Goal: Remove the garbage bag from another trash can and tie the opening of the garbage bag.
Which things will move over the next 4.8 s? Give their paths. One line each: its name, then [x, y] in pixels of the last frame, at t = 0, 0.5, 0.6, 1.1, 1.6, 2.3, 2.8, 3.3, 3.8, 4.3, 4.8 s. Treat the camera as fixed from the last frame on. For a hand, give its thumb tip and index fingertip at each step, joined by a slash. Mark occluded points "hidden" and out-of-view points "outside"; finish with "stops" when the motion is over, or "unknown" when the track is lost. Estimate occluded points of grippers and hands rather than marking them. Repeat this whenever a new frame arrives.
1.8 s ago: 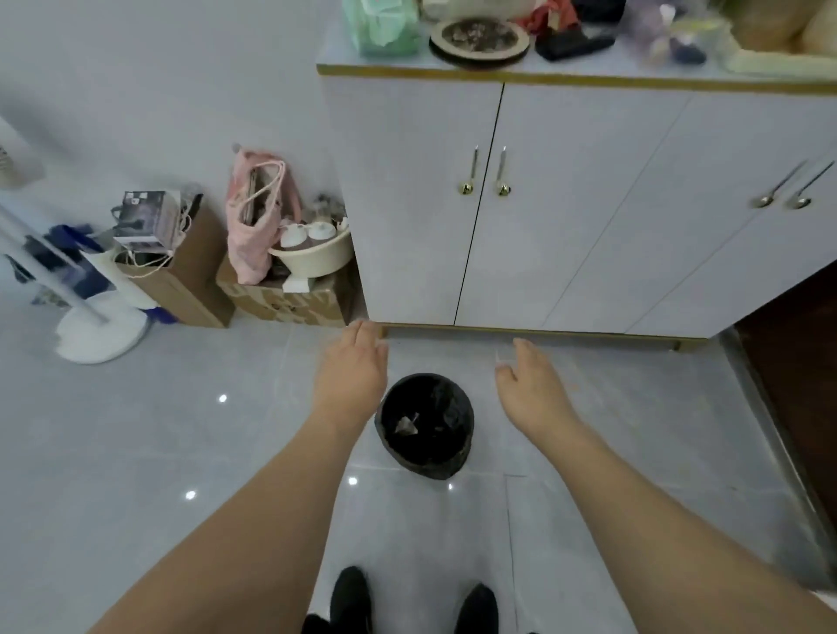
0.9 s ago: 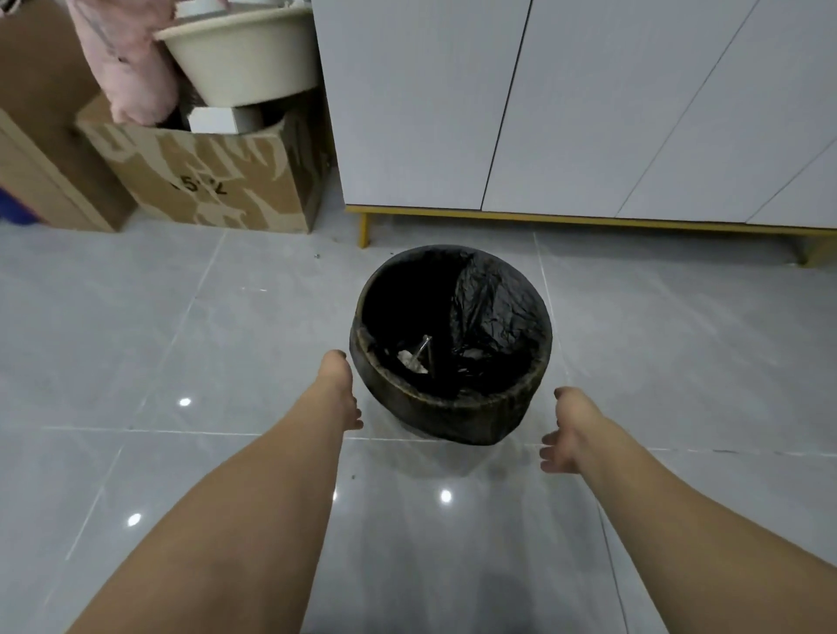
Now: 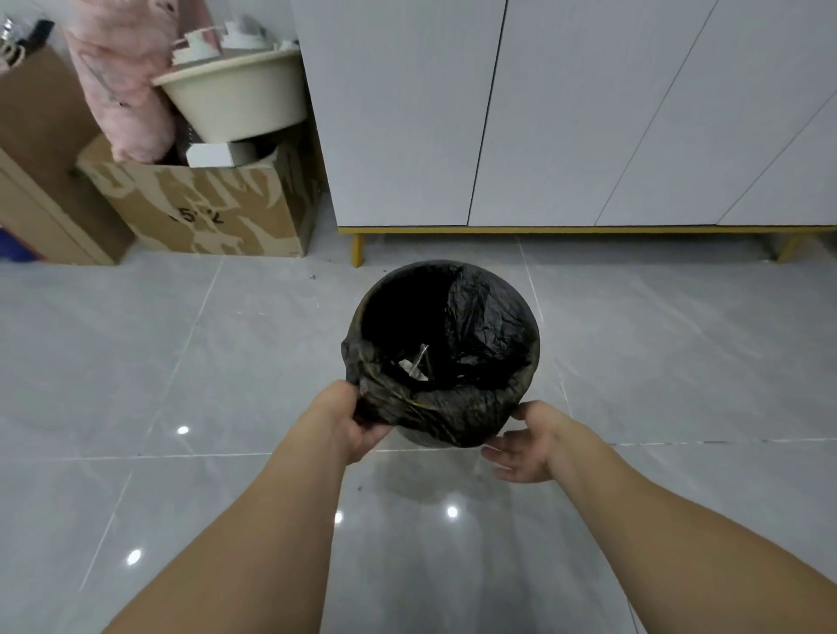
black plastic garbage bag: [441, 356] [469, 344] [471, 341] [467, 325] [460, 295] [455, 324] [443, 314] [363, 242] [236, 282] [259, 364] [268, 348]
left hand: [372, 401]/[391, 393] [426, 319]/[436, 324] [436, 301]/[447, 306] [435, 305]/[441, 308] [414, 221]/[410, 252] [372, 321]/[365, 326] [356, 280]/[323, 296] [169, 112]/[175, 132] [144, 262]/[110, 260] [177, 401]/[144, 397] [265, 309]/[255, 307]
right hand: [510, 416]/[503, 437] [521, 415]/[509, 424] [507, 412]/[496, 417] [548, 351]/[551, 347] [548, 225]/[560, 213] [583, 259]/[584, 273] [573, 210]/[562, 202] [444, 74]/[430, 65] [260, 157]/[255, 150] [350, 250]/[350, 236] [342, 199]/[328, 181]

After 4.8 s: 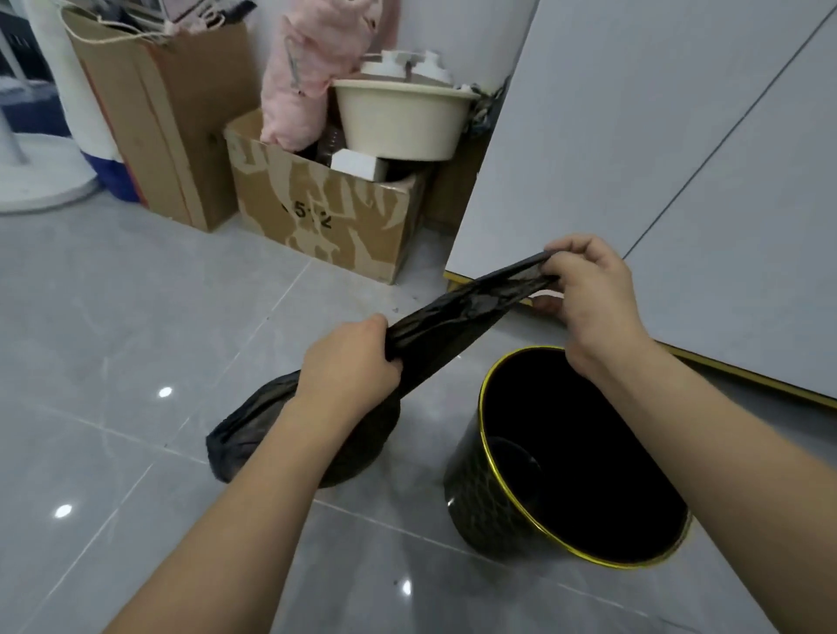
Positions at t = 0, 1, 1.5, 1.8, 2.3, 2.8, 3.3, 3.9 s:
black plastic garbage bag: [373, 390] [369, 382] [344, 471] [356, 390] [306, 415] [335, 424] [352, 423] [414, 419]
left hand: [394, 349]/[383, 343] [277, 433]/[269, 455] [287, 552]/[262, 558] [249, 363]/[274, 357] [276, 497]/[256, 503] [307, 518]/[309, 527] [330, 526]/[326, 531] [357, 498]/[350, 503]
right hand: [549, 266]/[546, 243] [443, 299]/[448, 301] [393, 455]/[435, 454] [425, 329]/[434, 322] [343, 443]/[345, 460] [391, 389]/[377, 403] [399, 348]/[397, 353] [421, 326]/[415, 328]

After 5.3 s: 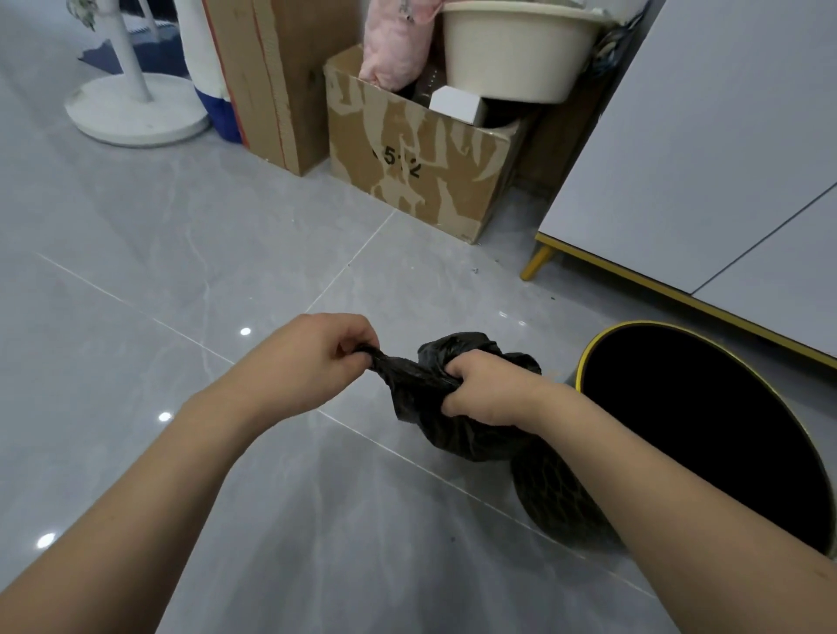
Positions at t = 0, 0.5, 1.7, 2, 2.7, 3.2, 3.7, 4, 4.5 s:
black plastic garbage bag: [451, 403] [449, 395] [417, 416] [445, 409] [434, 466] [467, 452] [455, 468] [470, 449] [474, 461]
left hand: [366, 353]/[376, 360] [417, 322]/[430, 326] [394, 346]/[413, 346] [417, 340]/[434, 344] [432, 407]/[440, 396] [413, 406]/[470, 397] [436, 408]/[459, 400] [466, 411]/[461, 404] [467, 431]/[486, 420]
right hand: [445, 407]/[452, 406] [469, 350]/[457, 345] [467, 372]/[472, 358] [495, 394]/[503, 390] [473, 406]/[497, 427] [483, 415]/[511, 435] [496, 401]/[494, 423] [500, 400]/[523, 424] [505, 408]/[522, 435]

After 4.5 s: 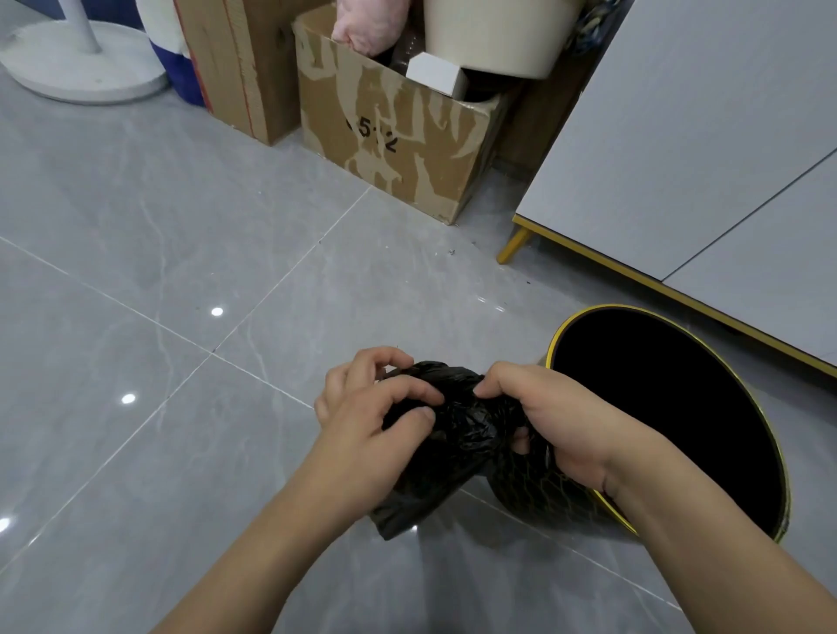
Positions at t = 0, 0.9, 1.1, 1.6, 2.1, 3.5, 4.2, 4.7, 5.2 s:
black plastic garbage bag: [438, 444] [410, 426] [402, 424] [413, 432] [395, 424] [406, 421] [378, 412] [387, 399] [391, 417]
left hand: [431, 413]/[452, 402] [344, 355]/[361, 373] [356, 340]/[368, 351] [404, 365]/[369, 396] [408, 335]/[370, 376] [339, 439]/[325, 453] [352, 464]/[341, 477] [360, 387]/[345, 406] [382, 347]/[381, 368]
right hand: [472, 390]/[487, 417] [461, 394]/[455, 392] [443, 392]/[434, 396] [456, 359]/[456, 370] [441, 340]/[455, 372] [473, 358]/[456, 366] [343, 491]/[379, 461] [419, 419]/[416, 416] [431, 409]/[430, 413]

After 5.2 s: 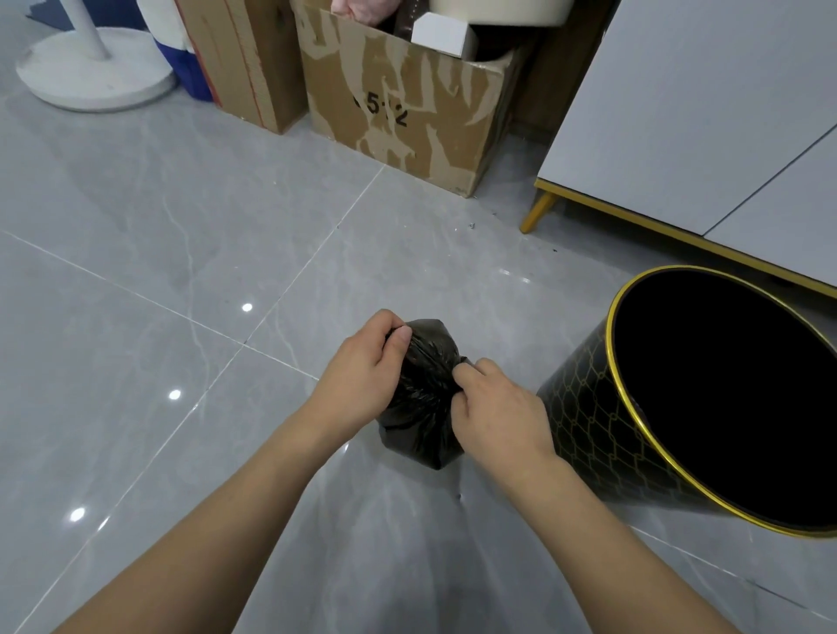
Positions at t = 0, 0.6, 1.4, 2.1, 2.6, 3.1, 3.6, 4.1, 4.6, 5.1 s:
black plastic garbage bag: [422, 395] [418, 412] [428, 449] [431, 452] [440, 455] [432, 464] [431, 460] [438, 462] [434, 462] [444, 460]
left hand: [408, 325]/[408, 347] [392, 323]/[382, 333] [411, 402]/[402, 405] [415, 399]/[420, 392] [419, 402]/[431, 405] [420, 400]/[434, 411] [417, 398]/[420, 384] [403, 397]/[430, 380] [397, 413]/[426, 396] [420, 399]/[429, 409]
right hand: [463, 385]/[461, 389] [452, 378]/[444, 362] [442, 382]/[440, 411] [451, 395]/[441, 400] [453, 408]/[452, 415] [451, 410]/[451, 422] [464, 413]/[455, 422] [461, 417]/[469, 432] [463, 421]/[457, 425] [483, 426]/[453, 414]

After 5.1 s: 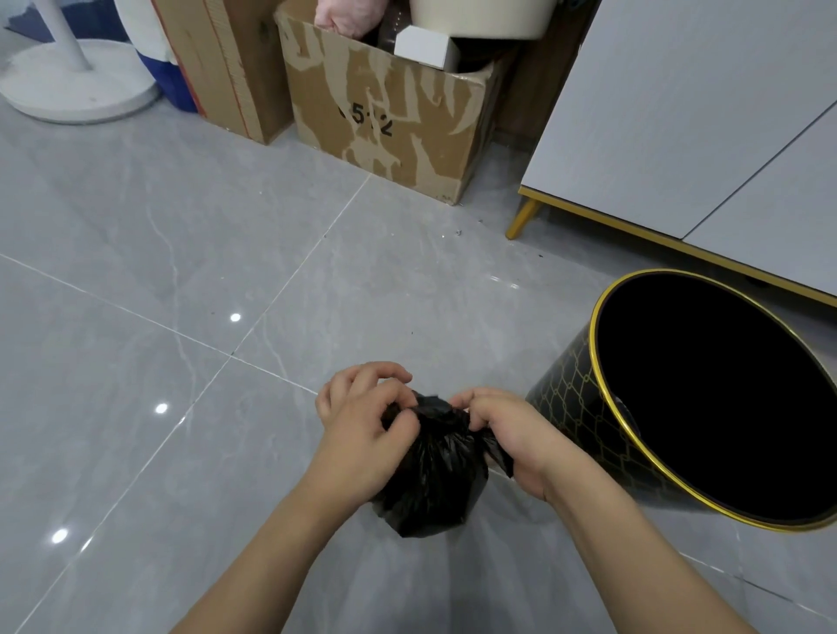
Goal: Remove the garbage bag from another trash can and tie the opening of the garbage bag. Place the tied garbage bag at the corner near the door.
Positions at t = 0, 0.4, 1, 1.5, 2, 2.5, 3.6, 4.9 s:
black plastic garbage bag: [434, 467] [421, 455] [409, 446] [400, 437] [411, 422] [572, 218] hidden hidden
left hand: [409, 407]/[418, 416] [395, 373]/[389, 392] [329, 376]/[335, 401] [343, 371]/[345, 391] [351, 363]/[373, 382] [496, 86]/[488, 160] unknown
right hand: [472, 432]/[442, 421] [463, 411]/[448, 410] [485, 397]/[467, 396] [470, 388]/[462, 397] [476, 377]/[454, 386] [737, 152]/[674, 176] unknown

